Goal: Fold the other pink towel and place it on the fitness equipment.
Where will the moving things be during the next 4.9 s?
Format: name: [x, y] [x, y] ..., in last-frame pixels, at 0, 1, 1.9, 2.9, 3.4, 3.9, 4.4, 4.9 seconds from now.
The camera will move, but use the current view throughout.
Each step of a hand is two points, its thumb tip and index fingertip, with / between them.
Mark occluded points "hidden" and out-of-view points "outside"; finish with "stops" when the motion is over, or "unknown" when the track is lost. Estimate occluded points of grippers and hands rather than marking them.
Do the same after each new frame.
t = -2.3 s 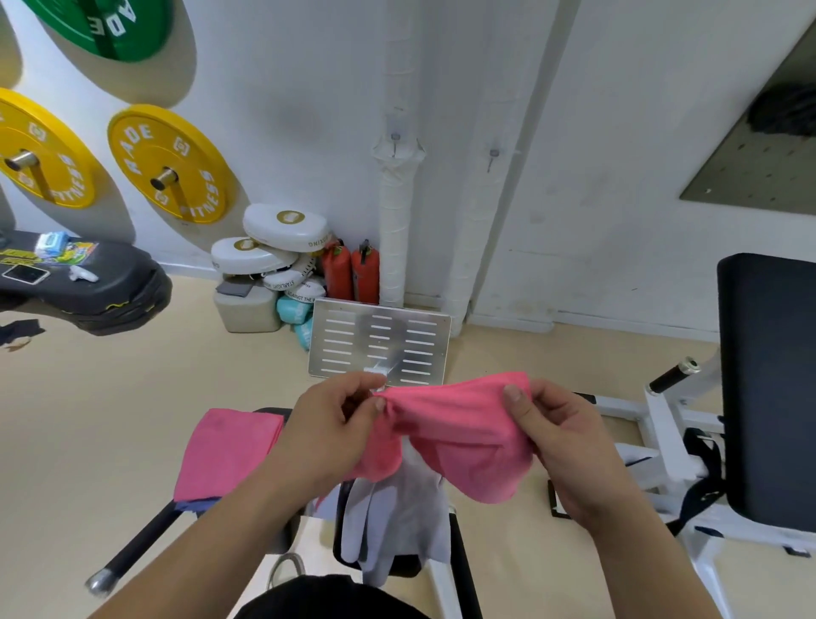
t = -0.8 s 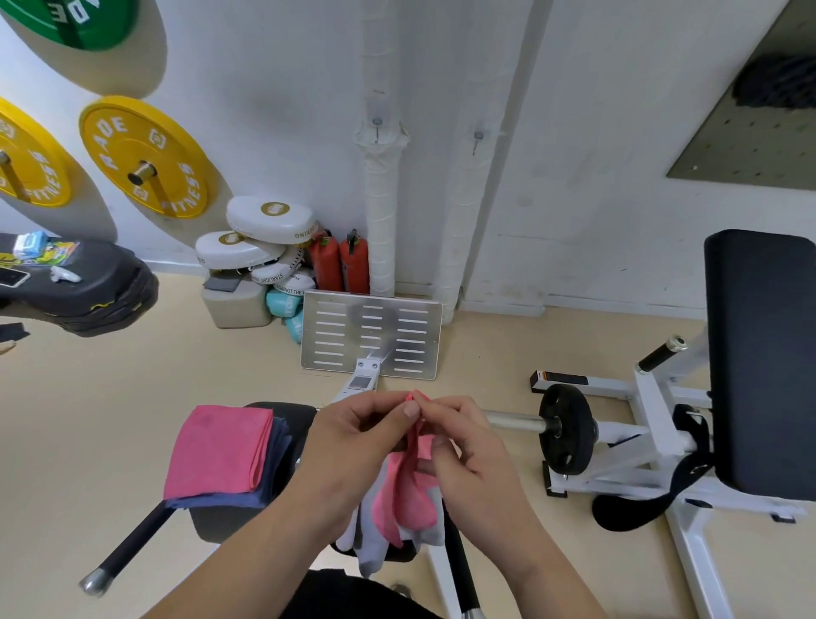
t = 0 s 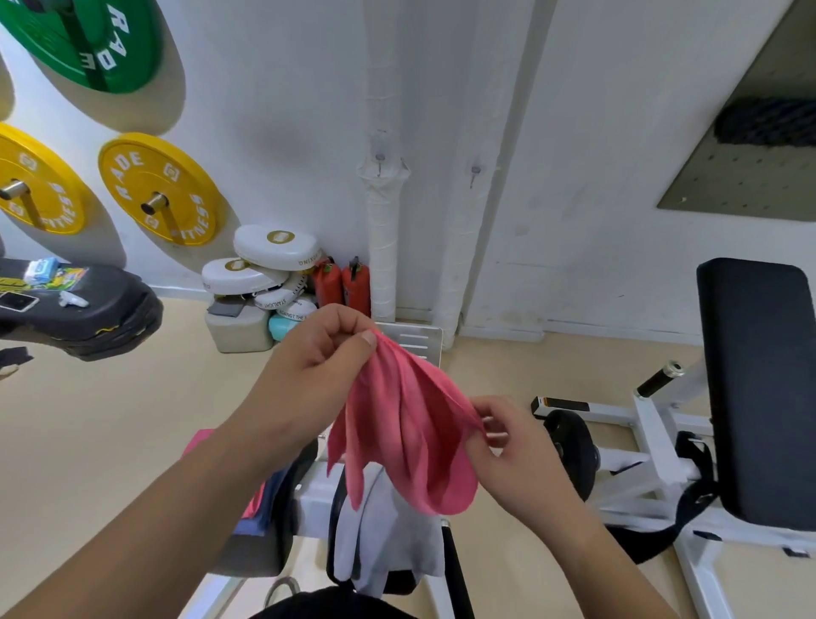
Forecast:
pink towel: [405, 421] [426, 413] [389, 478] [388, 475] [392, 483] [389, 460] [279, 444] [216, 427]
left hand: [368, 334]/[380, 340] [327, 356]/[340, 357] [292, 479]/[300, 483] [331, 434]/[333, 434] [353, 464]/[333, 475] [352, 440]/[348, 428] [297, 420]/[304, 413] [228, 451]/[249, 396]
right hand: [475, 436]/[453, 417] [526, 454]/[525, 429] [495, 504]/[494, 502] [455, 459]/[453, 458] [442, 479]/[445, 495] [442, 441]/[445, 435] [311, 410]/[299, 394] [262, 411]/[266, 398]

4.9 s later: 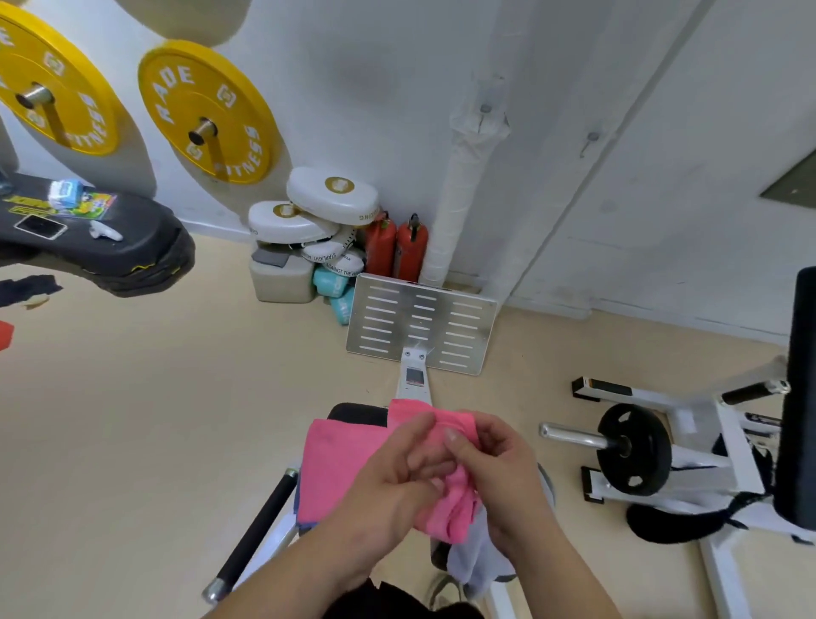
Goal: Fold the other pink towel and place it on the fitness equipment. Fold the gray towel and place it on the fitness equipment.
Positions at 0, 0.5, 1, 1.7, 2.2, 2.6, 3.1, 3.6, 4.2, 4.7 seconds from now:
pink towel: [446, 479] [387, 484] [354, 462] [351, 467] [375, 459] stops
gray towel: [485, 555] [485, 555] [485, 555] [485, 555] [485, 555] [513, 494] [547, 477] [562, 430] [584, 462] [595, 459]
left hand: [438, 494]/[453, 431] [367, 471]/[372, 464] [324, 445]/[319, 438] [326, 528]/[346, 450] [369, 497]/[383, 455] [505, 511]/[496, 498] [555, 484]/[550, 473] [517, 445]/[528, 432] [587, 429]/[594, 425] [553, 441]/[559, 446]
right hand: [448, 439]/[450, 424] [426, 437]/[419, 431] [385, 436]/[397, 411] [359, 499]/[372, 430] [402, 484]/[415, 437] [542, 532]/[541, 514] [584, 475]/[585, 467] [635, 422]/[637, 438] [644, 462]/[615, 415] [703, 411]/[703, 426]

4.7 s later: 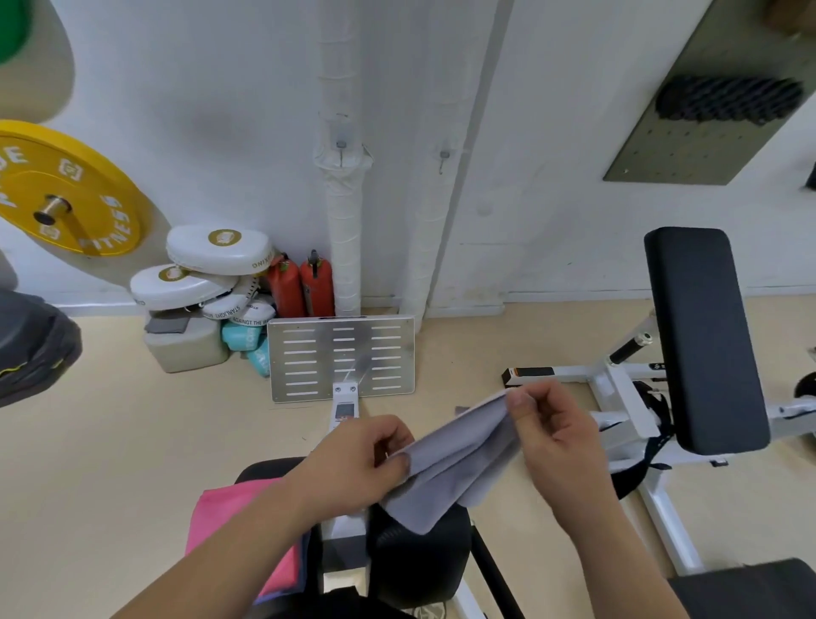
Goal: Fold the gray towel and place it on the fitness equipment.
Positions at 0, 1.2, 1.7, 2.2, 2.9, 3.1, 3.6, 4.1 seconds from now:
gray towel: [453, 462] [470, 474] [485, 443] [479, 479] [448, 484] [440, 488] [430, 501] [402, 518]
left hand: [402, 458]/[406, 462] [470, 430]/[492, 417] [413, 393]/[425, 398] [408, 452]/[408, 456] [447, 466]/[453, 456] [434, 444]/[443, 442] [431, 449]/[446, 439] [400, 453]/[423, 455]
right hand: [511, 395]/[510, 409] [478, 423]/[473, 435] [523, 445]/[541, 452] [523, 422]/[527, 454] [457, 450]/[452, 444] [450, 452]/[446, 445] [441, 465]/[425, 441] [436, 510]/[409, 467]

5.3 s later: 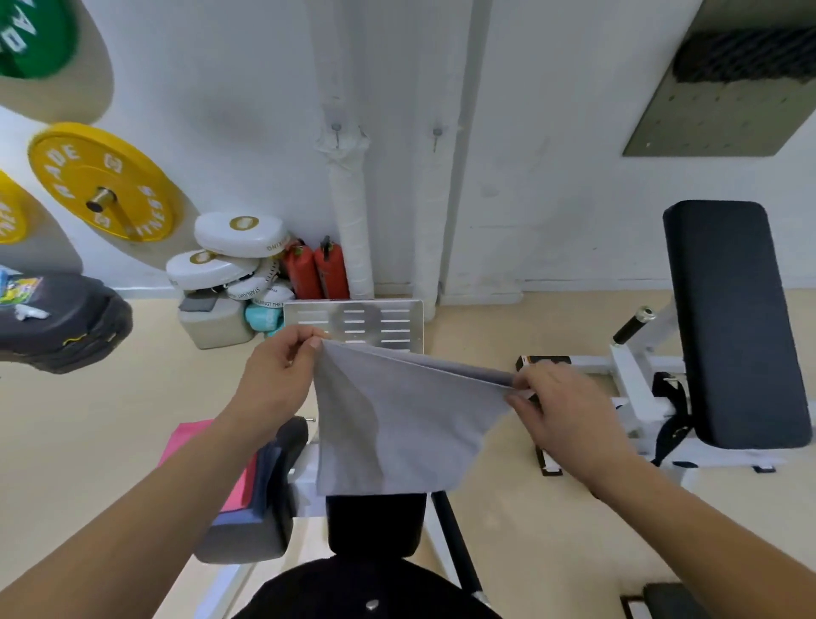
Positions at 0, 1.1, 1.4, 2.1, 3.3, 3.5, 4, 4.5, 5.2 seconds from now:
gray towel: [398, 419] [367, 488] [381, 469] [377, 471] [372, 463] [363, 460] [326, 455] [206, 456] [196, 456]
left hand: [312, 339]/[328, 340] [271, 510]/[282, 516] [298, 440]/[307, 441] [331, 449]/[316, 457] [368, 443]/[358, 401] [352, 437]/[330, 397] [311, 454]/[311, 406] [175, 493]/[181, 468] [162, 472]/[181, 441]
right hand: [511, 395]/[522, 393] [462, 516]/[460, 524] [449, 443]/[451, 456] [431, 459]/[428, 483] [374, 432]/[373, 386] [370, 432]/[370, 399] [334, 412]/[336, 404] [242, 405]/[268, 384] [215, 429]/[236, 394]

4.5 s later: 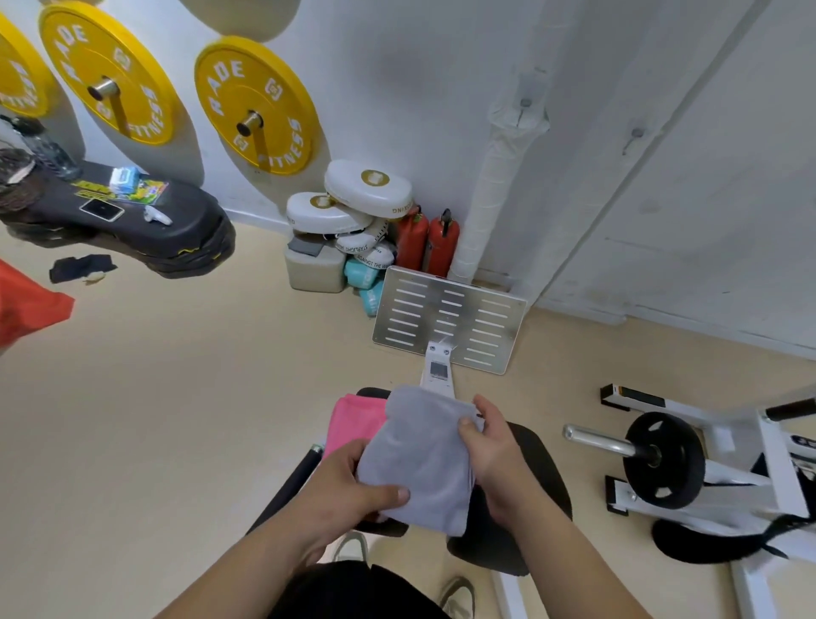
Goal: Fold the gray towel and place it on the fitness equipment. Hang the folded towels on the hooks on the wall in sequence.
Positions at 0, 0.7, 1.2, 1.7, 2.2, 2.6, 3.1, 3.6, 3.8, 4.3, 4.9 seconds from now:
gray towel: [421, 459] [382, 443] [376, 447] [381, 445] [376, 438] [366, 434] [399, 426] [239, 244] [206, 175] [254, 93] outside
left hand: [406, 498]/[396, 464] [352, 450]/[371, 423] [358, 478]/[368, 406] [352, 492]/[359, 435] [300, 480]/[314, 451] [273, 453]/[295, 420] [315, 452]/[335, 452] [231, 277]/[246, 252] [197, 198]/[209, 191] [235, 104]/[257, 97] outside
right hand: [458, 414]/[470, 392] [398, 418]/[415, 384] [384, 472]/[397, 408] [390, 474]/[403, 423] [328, 522]/[356, 476] [331, 474]/[340, 459] [433, 428]/[425, 429] [250, 222]/[266, 236] [220, 149]/[220, 164] [291, 92]/[287, 92] outside

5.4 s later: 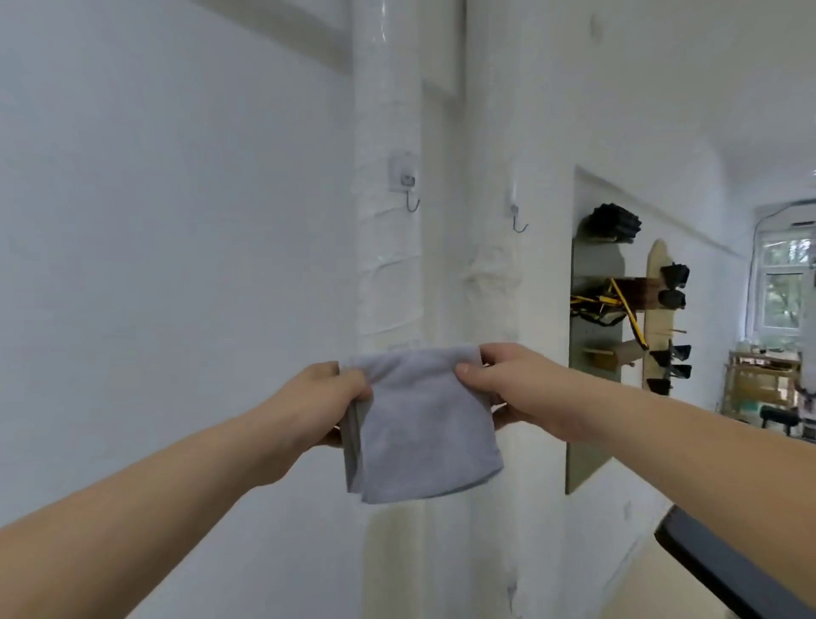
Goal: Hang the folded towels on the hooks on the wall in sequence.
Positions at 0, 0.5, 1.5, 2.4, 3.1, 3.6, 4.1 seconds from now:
gray towel: [421, 424] [438, 222] [414, 242] [422, 242] [426, 242] [426, 239] [418, 238]
left hand: [361, 397]/[384, 397] [395, 195]/[404, 188] [417, 191]/[427, 193] [413, 217]/[413, 205] [419, 212]/[421, 199] [385, 188]/[397, 186] [367, 210]/[383, 200]
right hand: [457, 369]/[444, 373] [469, 180]/[471, 178] [428, 211]/[426, 204] [431, 201]/[417, 189] [431, 210]/[418, 200] [435, 193]/[413, 188] [430, 197]/[409, 186]

